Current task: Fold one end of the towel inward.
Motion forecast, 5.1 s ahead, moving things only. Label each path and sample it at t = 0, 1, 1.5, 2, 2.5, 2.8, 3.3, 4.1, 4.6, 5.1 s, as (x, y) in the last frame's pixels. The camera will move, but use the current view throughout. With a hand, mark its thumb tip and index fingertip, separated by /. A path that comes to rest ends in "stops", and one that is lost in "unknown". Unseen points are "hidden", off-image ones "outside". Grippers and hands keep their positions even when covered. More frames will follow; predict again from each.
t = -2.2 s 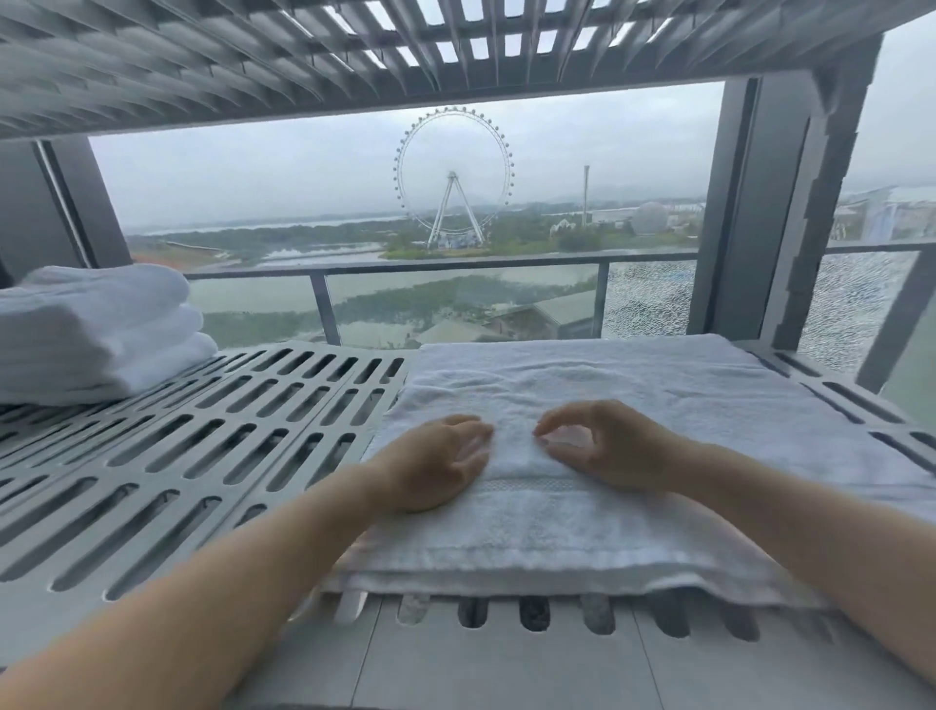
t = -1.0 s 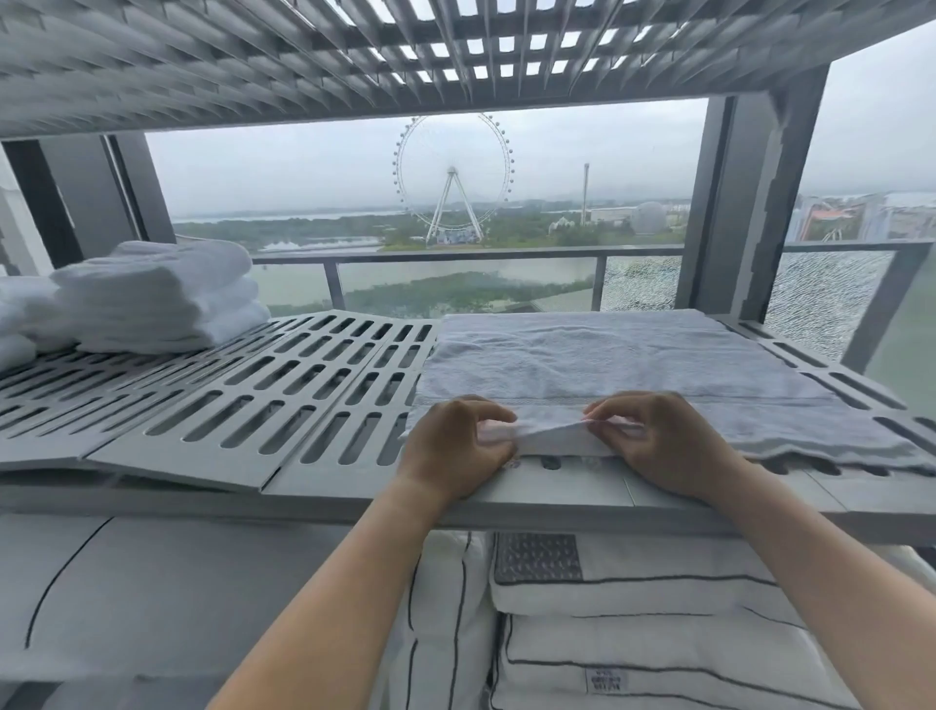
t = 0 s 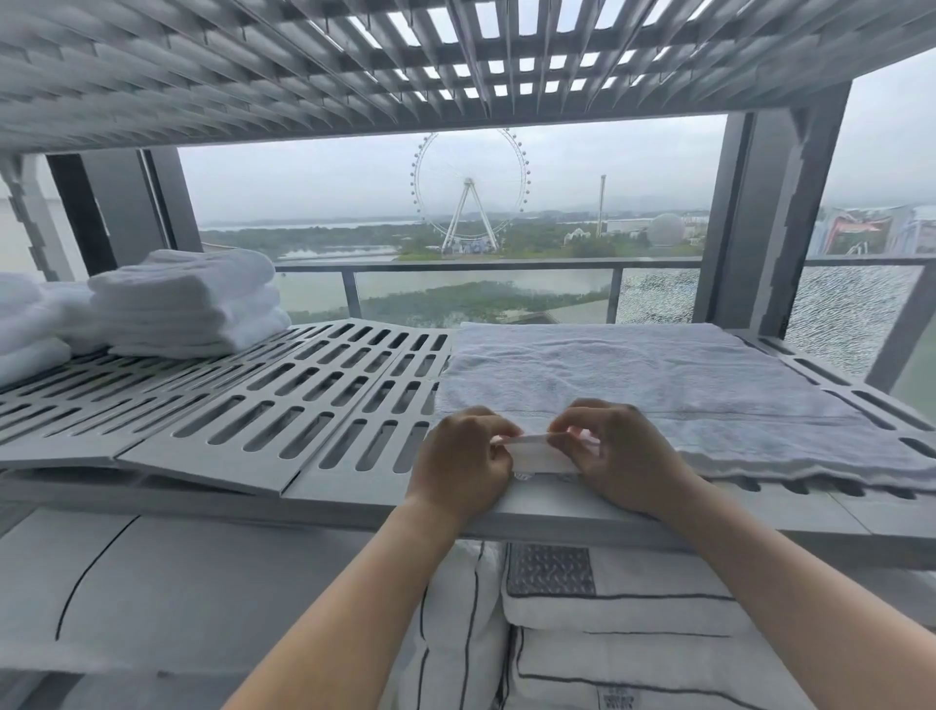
white towel: (629, 384) (631, 385) (616, 386) (616, 386) (611, 388) (611, 391) (624, 392) (645, 387) (656, 388) (670, 390)
left hand: (501, 445)/(523, 432) (475, 474)/(469, 430) (468, 462)/(466, 439) (487, 472)/(480, 452) (480, 463)/(477, 459) (456, 461)/(453, 462) (497, 459)/(501, 448) (598, 465)/(597, 453) (631, 469)/(631, 453) (687, 470)/(685, 452)
right hand: (547, 439)/(547, 439) (502, 461)/(500, 442) (485, 449)/(491, 452) (483, 460)/(490, 465) (543, 480)/(543, 458) (521, 461)/(530, 463) (542, 476)/(551, 462) (701, 460)/(691, 456) (745, 457)/(721, 447) (790, 461)/(773, 455)

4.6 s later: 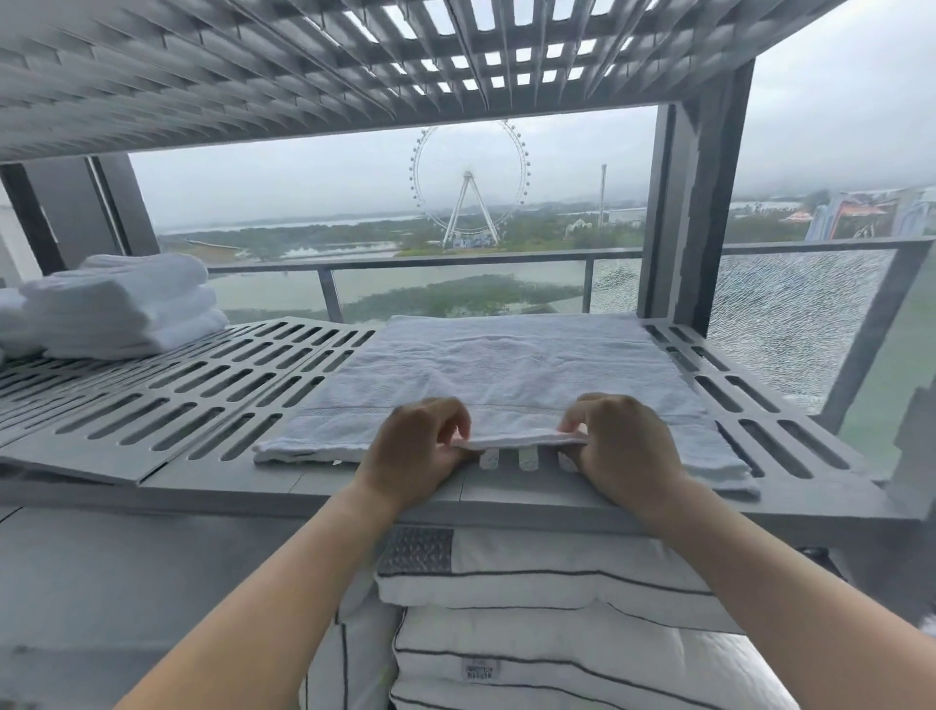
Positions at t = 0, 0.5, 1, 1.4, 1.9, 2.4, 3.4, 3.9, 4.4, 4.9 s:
white towel: (509, 378) (522, 379) (528, 380) (533, 381) (536, 382) (550, 385) (556, 383) (572, 390) stops
left hand: (473, 454)/(462, 439) (520, 454)/(514, 436) (543, 465)/(544, 436) (621, 463)/(606, 446) (632, 438)/(625, 436) (679, 478)/(650, 451) (697, 451)/(694, 448) (706, 480)/(701, 479) (643, 477)/(655, 462) (655, 471)/(627, 452)
right hand: (578, 440)/(557, 431) (619, 443)/(602, 438) (619, 473)/(623, 449) (671, 455)/(653, 436) (709, 442)/(689, 436) (705, 472)/(686, 452) (739, 451)/(731, 445) (752, 485)/(756, 483) (720, 485)/(726, 484) (711, 462)/(711, 465)

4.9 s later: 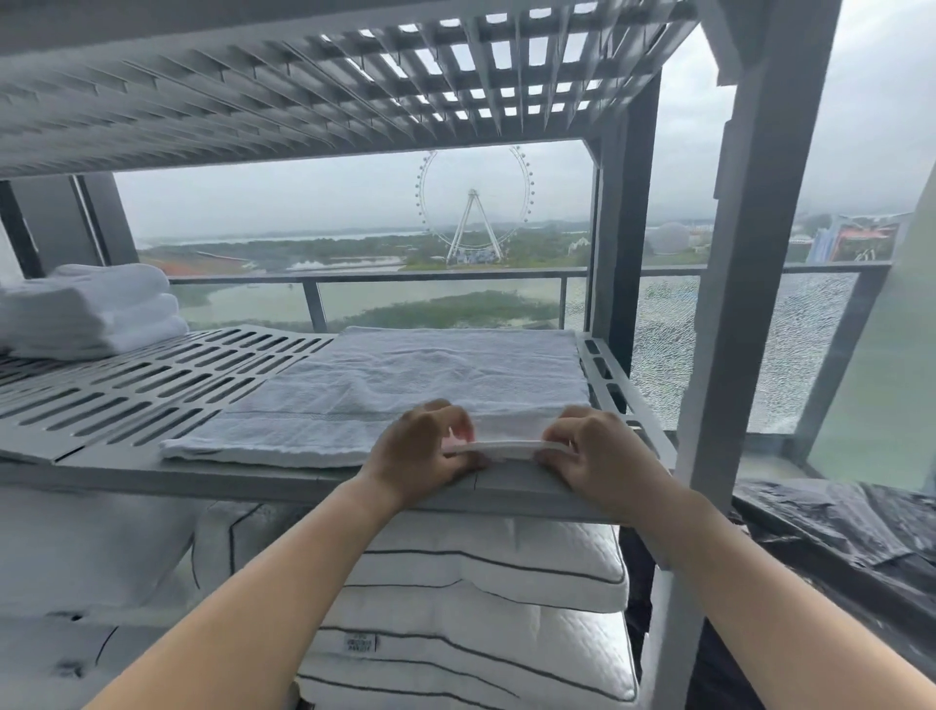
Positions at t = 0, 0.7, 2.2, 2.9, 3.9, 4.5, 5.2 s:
left hand: (490, 459)/(470, 442) (479, 449)/(469, 431) (437, 423)/(440, 397) (442, 405)/(446, 380) (462, 384)/(466, 368) (463, 392)/(459, 376) (430, 369)/(428, 354)
right hand: (534, 451)/(538, 454) (525, 443)/(511, 445) (438, 421)/(465, 395) (449, 396)/(472, 377) (469, 391)/(483, 373) (471, 373)/(488, 357) (443, 370)/(454, 355)

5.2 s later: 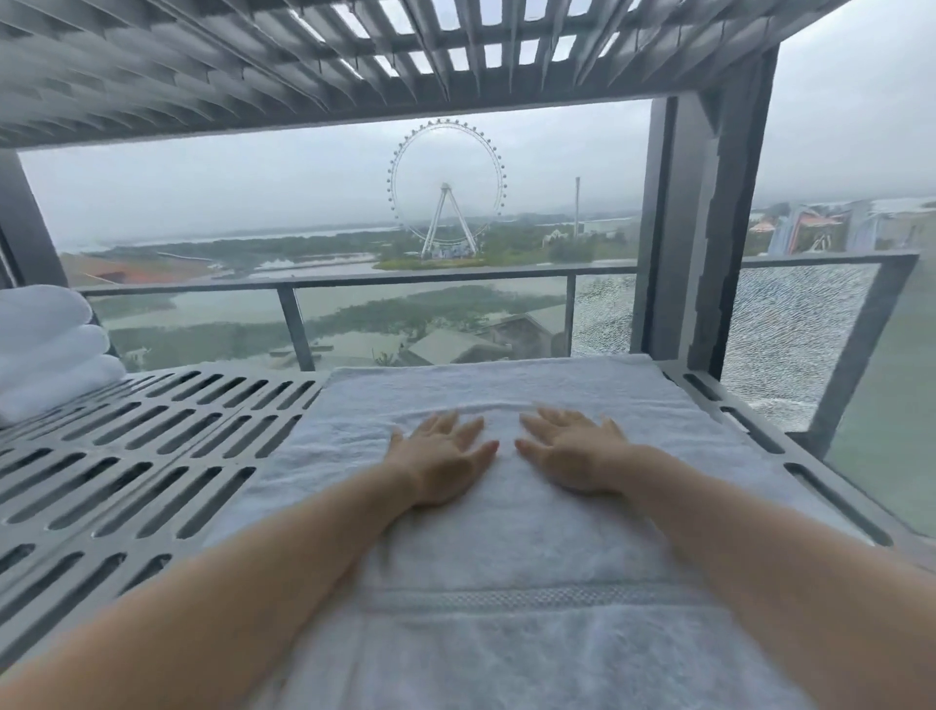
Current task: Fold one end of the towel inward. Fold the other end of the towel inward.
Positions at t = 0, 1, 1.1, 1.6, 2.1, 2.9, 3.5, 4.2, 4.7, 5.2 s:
white towel: (497, 490) (497, 490) (483, 455) (487, 446) (484, 443) (489, 506) (499, 523) (506, 481) stops
left hand: (496, 442)/(481, 411) (474, 365)/(472, 356) (466, 368)/(464, 355) (455, 372)/(454, 351) (437, 364)/(437, 358) (383, 423)/(401, 406) (391, 447)/(445, 402) (371, 418)/(412, 414) (386, 419)/(401, 419) (366, 430)/(393, 428)
right hand: (515, 441)/(520, 411) (505, 352)/(507, 343) (512, 360)/(513, 348) (513, 362)/(512, 355) (518, 356)/(517, 353) (563, 418)/(542, 404) (555, 450)/(533, 414) (595, 415)/(556, 405) (590, 410)/(558, 400) (591, 426)/(562, 424)

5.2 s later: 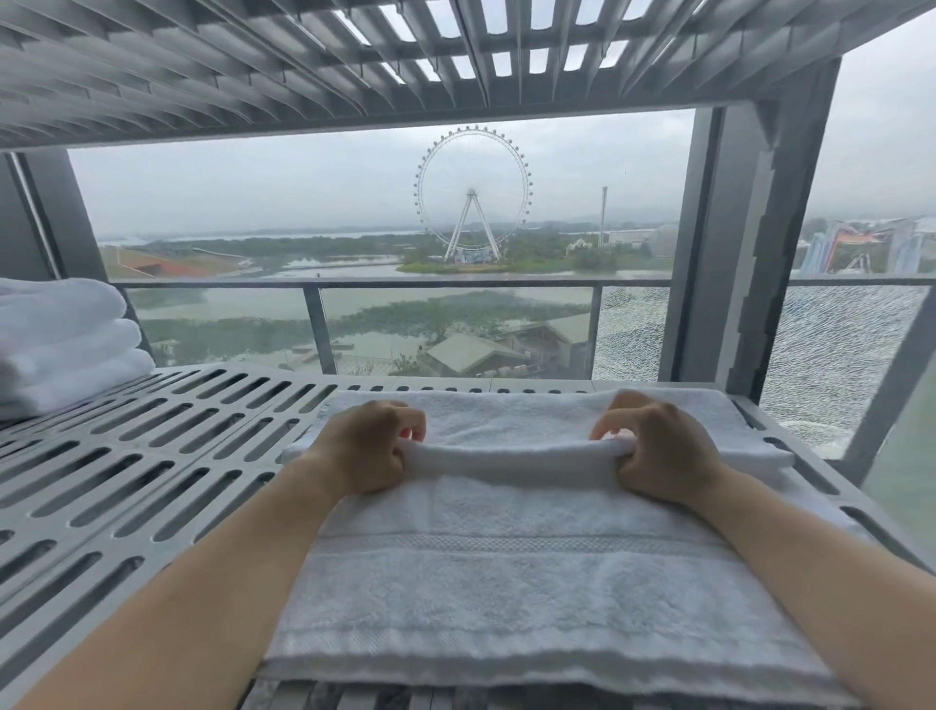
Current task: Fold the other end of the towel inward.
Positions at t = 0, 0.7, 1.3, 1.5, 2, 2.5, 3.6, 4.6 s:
left hand: (389, 443)/(416, 442) (414, 466)/(416, 463) (516, 427)/(512, 400) (518, 427)/(514, 399) (603, 430)/(600, 405) (612, 431)/(603, 396) (459, 446)/(460, 410) (403, 512)/(433, 495)
right hand: (625, 452)/(594, 447) (607, 468)/(581, 455) (544, 418)/(554, 398) (540, 422)/(555, 396) (611, 416)/(629, 393) (647, 416)/(655, 392) (458, 421)/(460, 402) (511, 489)/(500, 469)

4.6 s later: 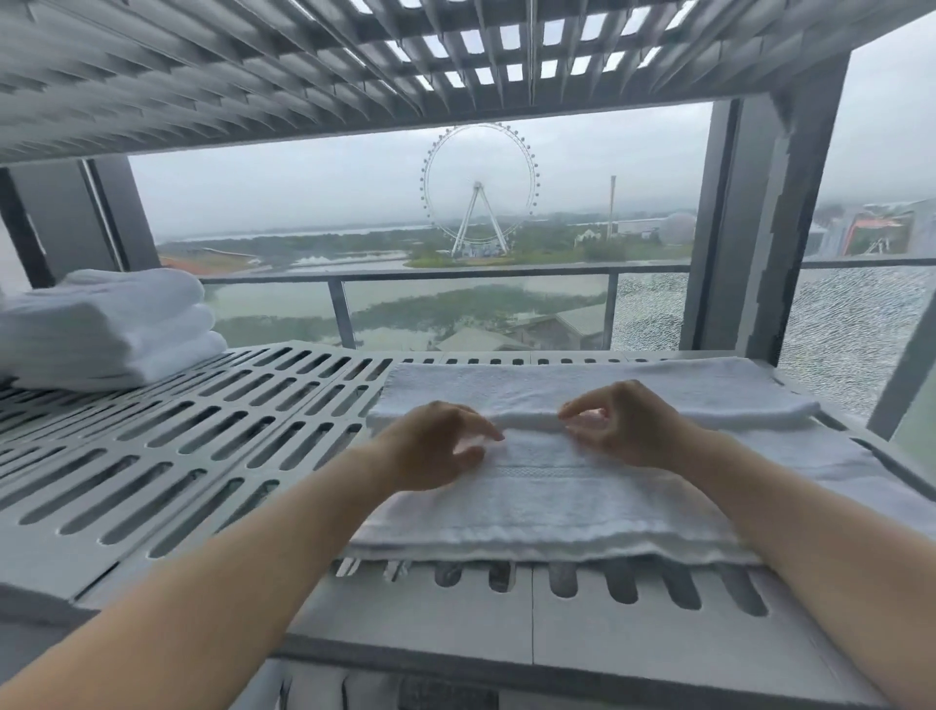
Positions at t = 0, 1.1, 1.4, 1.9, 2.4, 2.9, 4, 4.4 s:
white towel: (592, 451) (600, 447) (611, 449) (630, 456) (613, 435) (581, 400) (581, 403) (578, 413)
left hand: (481, 446)/(504, 435) (433, 417)/(438, 419) (498, 454)/(506, 449) (546, 550)/(539, 511) (486, 447)/(507, 452) (495, 345)/(500, 350) (533, 366)/(516, 369) (536, 384)/(515, 390)
right hand: (568, 430)/(556, 415) (637, 417)/(629, 415) (622, 451)/(613, 434) (677, 560)/(637, 511) (705, 483)/(664, 473) (643, 356)/(648, 356) (658, 353)/(650, 362) (601, 365)/(633, 384)

